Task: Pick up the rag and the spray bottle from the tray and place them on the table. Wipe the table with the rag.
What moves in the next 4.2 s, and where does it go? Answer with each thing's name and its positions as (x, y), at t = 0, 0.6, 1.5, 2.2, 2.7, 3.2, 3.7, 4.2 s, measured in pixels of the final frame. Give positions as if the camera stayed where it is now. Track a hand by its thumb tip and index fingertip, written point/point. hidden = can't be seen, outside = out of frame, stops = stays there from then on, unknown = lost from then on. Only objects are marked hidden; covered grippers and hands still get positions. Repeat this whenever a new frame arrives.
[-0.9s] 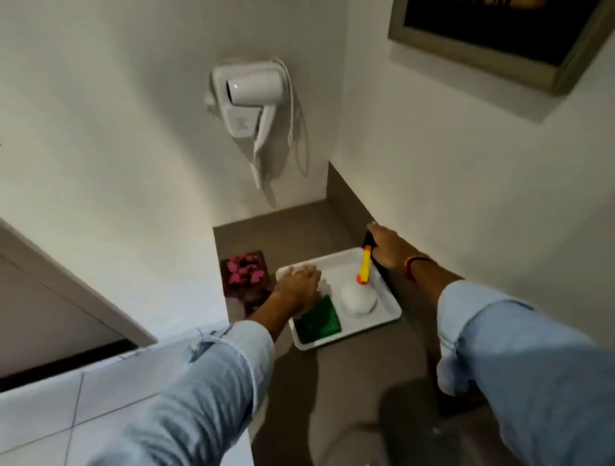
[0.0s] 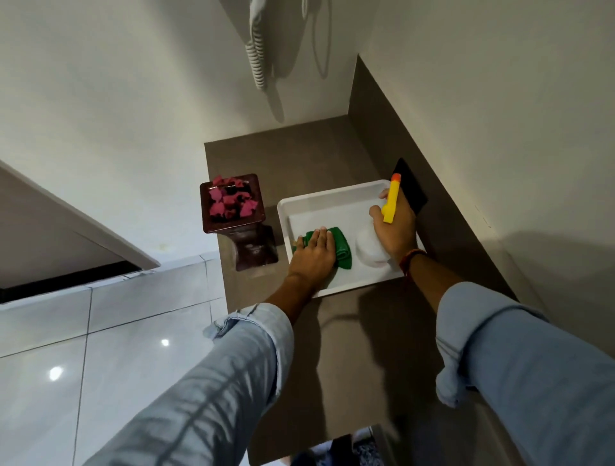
green rag: (332, 248) (228, 292) (241, 275) (218, 263) (233, 245) (295, 251) (236, 247) (247, 268)
white spray bottle with yellow nozzle: (378, 237) (294, 337) (363, 238) (370, 238) stops
left hand: (330, 255)/(325, 229) (229, 308)/(208, 276) (246, 287)/(232, 277) (235, 273)/(206, 254) (256, 255)/(207, 244) (296, 272)/(265, 235) (265, 239)/(230, 231) (263, 283)/(223, 270)
right hand: (374, 207)/(389, 184) (260, 303)/(262, 300) (351, 213)/(367, 192) (253, 222)/(250, 157) (260, 224)/(244, 171) stops

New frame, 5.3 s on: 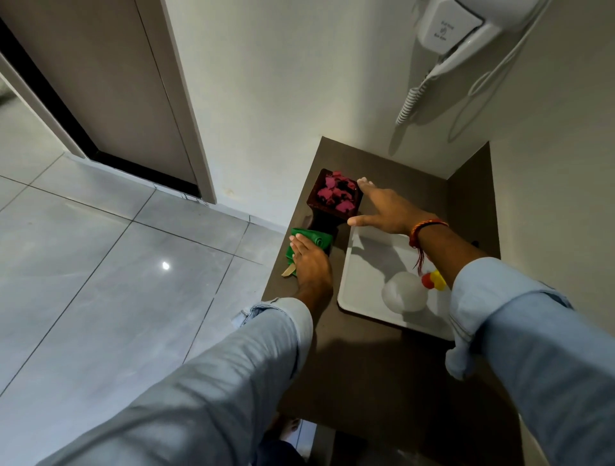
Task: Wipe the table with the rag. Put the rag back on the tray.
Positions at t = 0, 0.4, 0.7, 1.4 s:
green rag: (310, 241) (316, 259) (327, 256) (374, 287)
left hand: (318, 259)/(296, 235) (324, 276)/(320, 246) (325, 263)/(319, 252) (377, 300)/(379, 271)
right hand: (349, 222)/(360, 178) (352, 220)/(364, 178) (350, 222)/(366, 179) (396, 270)/(399, 261)

